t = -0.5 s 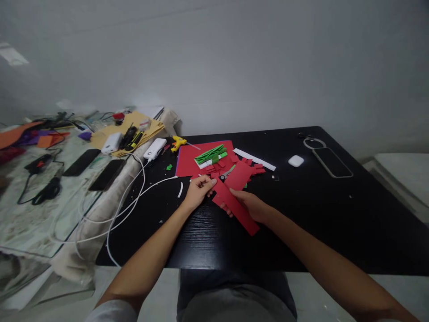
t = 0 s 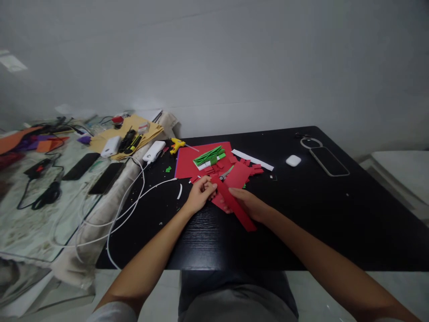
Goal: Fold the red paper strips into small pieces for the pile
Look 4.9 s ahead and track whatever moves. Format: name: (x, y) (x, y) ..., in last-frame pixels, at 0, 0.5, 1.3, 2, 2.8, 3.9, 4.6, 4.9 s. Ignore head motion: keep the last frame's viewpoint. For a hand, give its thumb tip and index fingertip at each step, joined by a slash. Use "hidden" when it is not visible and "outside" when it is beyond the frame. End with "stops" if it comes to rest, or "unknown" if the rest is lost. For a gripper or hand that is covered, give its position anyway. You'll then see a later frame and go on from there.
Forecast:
left hand: (218, 184)/(213, 185) (219, 185)/(216, 188) (211, 181)/(215, 182) (224, 188)/(219, 195) (224, 188)/(217, 197) (224, 187)/(219, 187) (219, 185)/(213, 173) (219, 184)/(214, 176)
right hand: (226, 189)/(221, 195) (225, 192)/(221, 198) (225, 199)/(227, 200) (223, 197)/(224, 202) (223, 198)/(227, 204) (226, 192)/(221, 194) stops

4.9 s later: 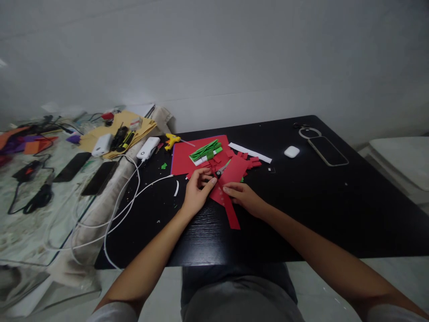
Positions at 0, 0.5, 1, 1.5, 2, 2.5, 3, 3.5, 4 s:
long creased red paper strip: (225, 197) (228, 199) (228, 198) (228, 198) (229, 197) (226, 198) (221, 194) (207, 181) (212, 174)
left hand: (215, 180)/(210, 171) (213, 178)/(211, 169) (214, 178)/(208, 172) (213, 177)/(208, 172) (213, 178)/(208, 173) (215, 178)/(211, 183) (207, 173)/(203, 177) (186, 163)/(185, 167) (191, 171)/(187, 169)
right hand: (222, 190)/(221, 191) (221, 191)/(220, 195) (221, 192)/(218, 188) (222, 191)/(219, 187) (221, 194)/(220, 186) (220, 203)/(224, 191) (222, 201)/(224, 191) (222, 195)/(227, 192) (232, 186)/(232, 180)

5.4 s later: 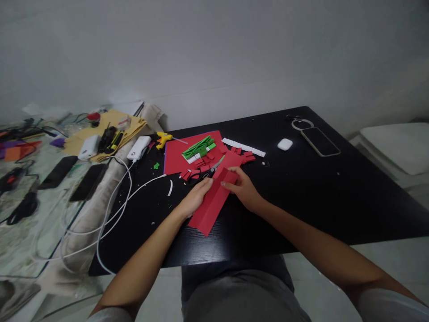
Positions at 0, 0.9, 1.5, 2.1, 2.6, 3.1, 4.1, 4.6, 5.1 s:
long creased red paper strip: (214, 199) (213, 203) (208, 204) (208, 203) (210, 180) (200, 158) (206, 158) (205, 160) (202, 163)
left hand: (215, 178)/(219, 183) (215, 181)/(222, 191) (219, 185)/(220, 197) (221, 189)/(213, 198) (213, 163)/(212, 177) (204, 144)/(208, 152) (201, 146)/(205, 152) (205, 145)/(208, 152) (202, 143)/(203, 154)
right hand: (221, 183)/(226, 173) (221, 185)/(224, 176) (222, 181)/(221, 176) (220, 179)/(221, 180) (210, 157)/(211, 159) (202, 131)/(205, 126) (203, 135)/(202, 130) (205, 137)/(204, 133) (207, 137)/(206, 134)

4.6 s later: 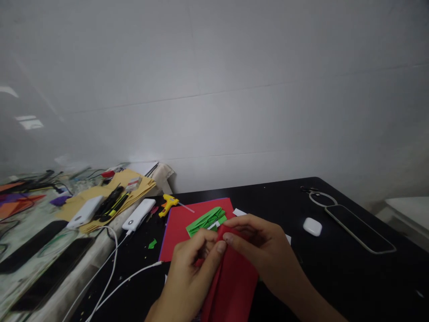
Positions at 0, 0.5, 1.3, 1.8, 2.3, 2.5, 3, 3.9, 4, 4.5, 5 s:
long creased red paper strip: (223, 273) (219, 279) (218, 279) (218, 283) (219, 284) (218, 289) (217, 292) (215, 281) (215, 279) (205, 318) (206, 290)
left hand: (223, 243)/(225, 251) (219, 240)/(219, 253) (220, 236)/(225, 239) (219, 235)/(223, 244) (223, 238)/(223, 246) (222, 237)/(222, 249) (222, 237)/(223, 247) (221, 240)/(222, 244) (220, 241)/(222, 245) (233, 255)/(231, 268) (226, 255)/(222, 267)
right hand: (224, 236)/(222, 228) (226, 236)/(225, 228) (224, 236)/(226, 230) (223, 234)/(223, 235) (224, 235)/(225, 235) (225, 236)/(224, 236) (228, 232)/(224, 231) (225, 239)/(220, 234) (228, 236)/(220, 233) (230, 249)/(225, 245) (233, 246)/(230, 238)

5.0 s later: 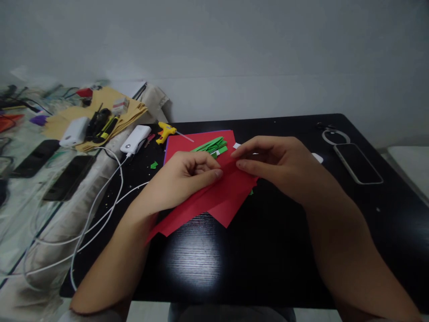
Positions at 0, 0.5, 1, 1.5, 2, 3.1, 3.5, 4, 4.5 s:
long creased red paper strip: (203, 197) (204, 199) (206, 199) (210, 194) (211, 192) (209, 190) (208, 193) (210, 192) (210, 186)
left hand: (226, 172)/(220, 182) (226, 176)/(223, 183) (225, 180)/(224, 180) (224, 178)/(222, 177) (223, 177)/(220, 176) (225, 174)/(219, 173) (227, 175)/(219, 174) (227, 177)/(220, 175) (222, 173)/(222, 170)
right hand: (235, 164)/(232, 158) (230, 173)/(228, 168) (236, 176)/(227, 172) (237, 173)/(229, 167) (239, 170)/(230, 164) (240, 171)/(226, 163) (236, 171)/(226, 163) (237, 172)/(228, 167) (236, 168)/(226, 163)

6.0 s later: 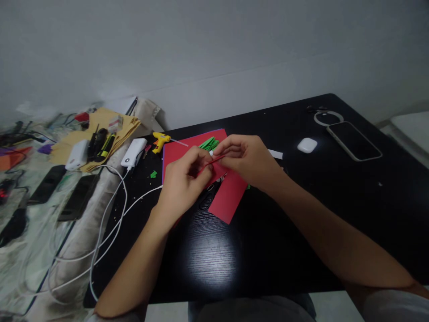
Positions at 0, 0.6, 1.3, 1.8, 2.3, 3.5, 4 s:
long creased red paper strip: (205, 177) (204, 180) (202, 186) (202, 186) (207, 186) (210, 190) (209, 193)
left hand: (210, 168)/(211, 166) (210, 169)/(209, 165) (214, 170)/(210, 167) (214, 170)/(209, 166) (212, 166)/(207, 167) (205, 157)/(201, 165) (211, 159)/(204, 167)
right hand: (219, 161)/(215, 156) (215, 164)/(211, 158) (213, 164)/(212, 161) (217, 166)/(212, 160) (217, 158)/(211, 153) (211, 154)/(205, 148) (212, 142)/(211, 158)

